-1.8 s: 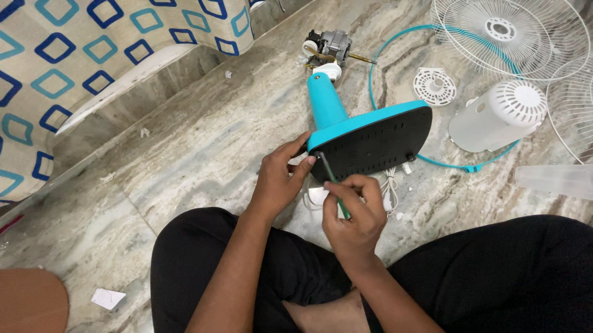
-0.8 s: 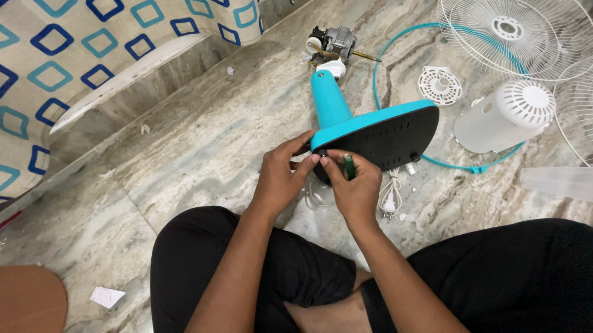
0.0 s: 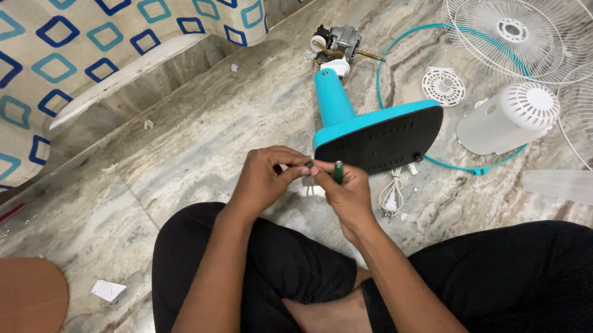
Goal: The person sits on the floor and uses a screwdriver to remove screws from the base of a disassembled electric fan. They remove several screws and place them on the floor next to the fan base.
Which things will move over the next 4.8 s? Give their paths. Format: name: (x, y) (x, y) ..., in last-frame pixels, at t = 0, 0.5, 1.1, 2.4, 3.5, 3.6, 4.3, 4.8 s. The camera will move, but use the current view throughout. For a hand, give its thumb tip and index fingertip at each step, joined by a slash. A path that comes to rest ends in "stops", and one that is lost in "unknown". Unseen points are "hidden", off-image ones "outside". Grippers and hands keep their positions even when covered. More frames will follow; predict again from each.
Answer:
green screwdriver: (338, 174) (319, 182) (311, 181) (274, 178) (280, 179) (283, 177) (282, 174) (306, 182)
small black rubber foot: (309, 165) (295, 167) (275, 155) (262, 165) (262, 165) (263, 166) (261, 165) (282, 160)
small metal screw: hidden hidden hidden hidden hidden hidden (261, 164) (283, 160)
left hand: (307, 171)/(309, 160) (293, 171)/(298, 159) (276, 159)/(279, 147) (261, 169)/(262, 160) (259, 168)/(264, 158) (258, 168)/(264, 161) (256, 167)/(261, 159) (281, 169)/(282, 154)
right hand: (312, 170)/(307, 164) (301, 172)/(291, 171) (289, 178)/(287, 172) (278, 182)/(271, 169) (276, 180)/(275, 171) (279, 180)/(278, 172) (274, 176)/(277, 172) (287, 181)/(297, 181)

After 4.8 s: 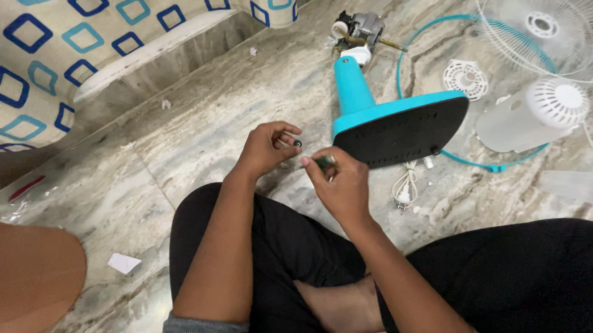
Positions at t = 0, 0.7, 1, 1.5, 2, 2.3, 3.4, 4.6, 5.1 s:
green screwdriver: (323, 164) (335, 178) (333, 177) (328, 175) (324, 174) (323, 177) (322, 183) (338, 158) (387, 134)
small black rubber foot: (297, 143) (303, 154) (303, 155) (303, 159) (300, 159) (287, 153) hidden hidden hidden
small metal screw: (298, 143) (303, 153) (303, 156) (304, 159) (302, 160) (304, 167) hidden hidden hidden
left hand: (296, 152)/(297, 137) (304, 163)/(304, 149) (303, 164)/(304, 152) (302, 164)/(306, 155) (300, 168)/(302, 157) (285, 163)/(286, 152) (283, 167)/(285, 161) (289, 152)/(286, 149) (317, 148)/(316, 134)
right hand: (304, 161)/(314, 162) (327, 175)/(328, 170) (325, 174)/(325, 169) (331, 174)/(324, 171) (330, 175)/(323, 173) (329, 180)/(324, 178) (321, 186)/(320, 178) (328, 150)/(333, 167) (366, 118)/(378, 133)

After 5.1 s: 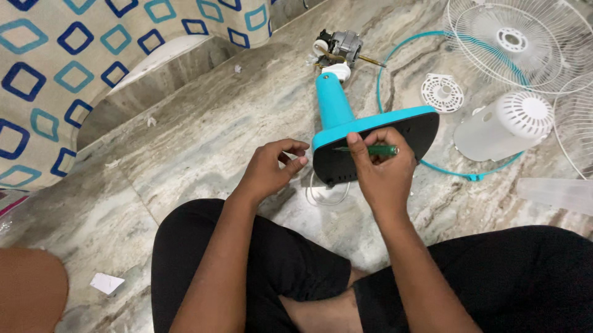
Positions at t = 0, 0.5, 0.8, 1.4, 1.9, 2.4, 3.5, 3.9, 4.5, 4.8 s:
turquoise fan base with black underside and motor: (370, 136) (372, 132) (372, 131) (373, 135) (374, 132) (388, 132) stops
green screwdriver: (372, 150) (422, 132) (432, 143) (367, 191) (349, 215) (366, 202) (354, 206) stops
left hand: (307, 162)/(306, 148) (333, 156)/(319, 124) (327, 159)/(317, 122) (323, 191)/(311, 183) (334, 186)/(322, 155) (341, 183)/(331, 151) stops
right hand: (352, 134)/(364, 148) (398, 124)/(405, 130) (409, 130)/(413, 146) (379, 201)/(364, 186) (344, 217)/(353, 212) (364, 211)/(366, 204) (353, 212)/(353, 218) (356, 208)/(351, 213) (351, 209)/(348, 212) (351, 208)/(350, 213)

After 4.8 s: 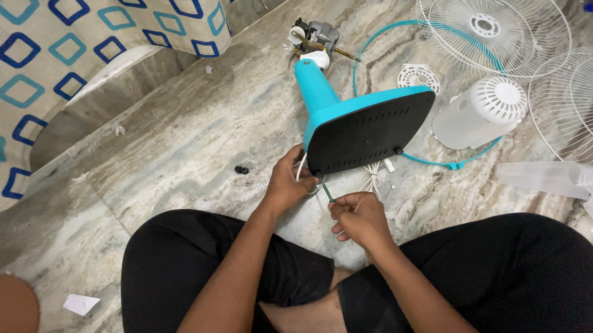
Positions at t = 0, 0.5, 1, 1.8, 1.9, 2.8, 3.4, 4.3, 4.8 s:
right hand: (330, 205)/(330, 211) (332, 207)/(328, 212) (331, 204)/(329, 211) (337, 199)/(339, 194) (330, 206)/(337, 201) (328, 200)/(329, 190) (329, 208)/(329, 207) (334, 207)/(332, 210) (343, 200)/(340, 206)

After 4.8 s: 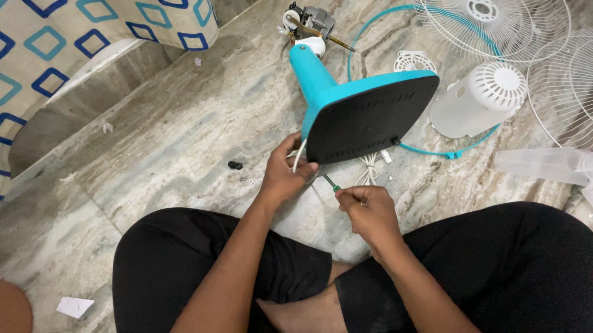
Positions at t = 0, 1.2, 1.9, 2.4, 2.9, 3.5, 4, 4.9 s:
turquoise fan base with black underside and motor: (364, 108) (373, 86) (373, 90) stops
green screwdriver: (336, 189) (353, 171) (351, 173) (351, 175) (347, 176) (352, 169) (347, 171) (337, 169)
left hand: (318, 167)/(307, 133) (315, 156)/(308, 112) (315, 157)/(308, 113) (316, 156)/(308, 114) (317, 159)/(309, 114) (319, 156)/(309, 117) (315, 155)/(304, 115) (319, 158)/(310, 118)
right hand: (339, 194)/(336, 200) (343, 169)/(348, 160) (341, 174)/(346, 162) (341, 172)/(345, 162) (347, 176)/(341, 163) (353, 164)/(356, 179) (341, 172)/(351, 170) (339, 170)/(342, 168)

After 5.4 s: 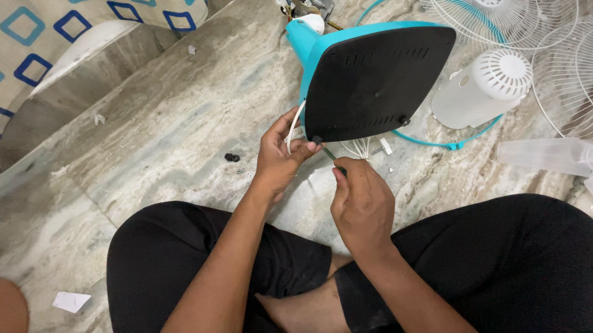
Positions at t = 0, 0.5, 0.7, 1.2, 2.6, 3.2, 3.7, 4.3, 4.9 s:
green screwdriver: (338, 166) (341, 170) (342, 169) (338, 166) (344, 169) (349, 171) (339, 166) (343, 171) (354, 169)
right hand: (337, 171)/(340, 165) (332, 169)/(341, 161) (333, 168)/(341, 162) (337, 172)/(335, 162) (339, 171)/(346, 161) (339, 164)/(349, 159) (335, 170)/(341, 158) (335, 168)/(342, 159) (343, 162)/(348, 156)

